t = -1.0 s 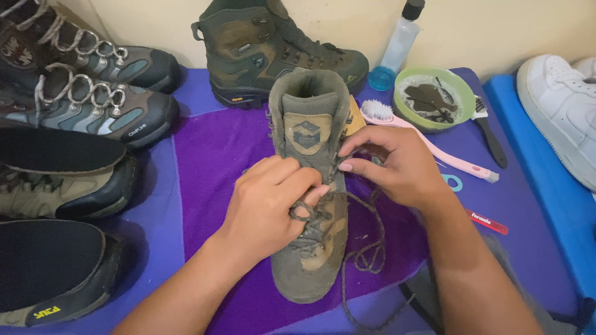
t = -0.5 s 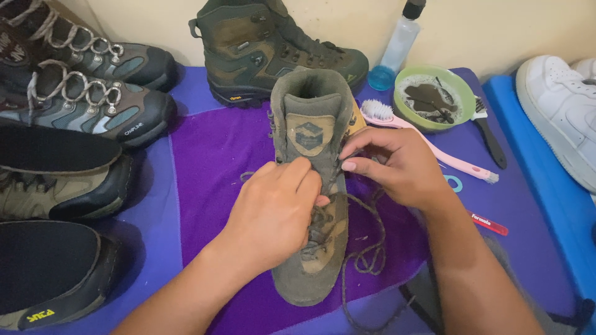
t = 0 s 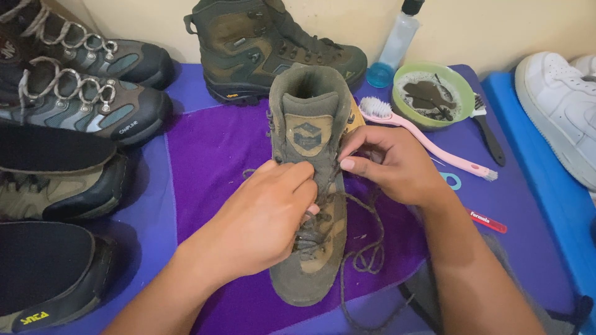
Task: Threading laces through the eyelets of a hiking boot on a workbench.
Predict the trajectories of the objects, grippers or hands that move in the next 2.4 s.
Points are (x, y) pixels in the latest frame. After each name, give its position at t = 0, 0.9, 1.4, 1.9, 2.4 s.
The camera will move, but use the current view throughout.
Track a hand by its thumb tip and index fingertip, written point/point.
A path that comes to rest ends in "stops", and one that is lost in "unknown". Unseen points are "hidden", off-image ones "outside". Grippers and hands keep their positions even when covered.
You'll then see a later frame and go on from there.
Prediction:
gray-brown boot lace: (313, 223) (312, 226) (306, 217) (304, 213) (294, 218)
left hand: (313, 206)/(299, 213) (282, 227)/(289, 230) (278, 201)/(291, 194) (247, 143)/(234, 149) (271, 195)/(283, 202)
right hand: (341, 161)/(344, 162) (332, 174)/(341, 167) (335, 164)/(347, 165) (325, 198)/(334, 190) (296, 219)/(307, 210)

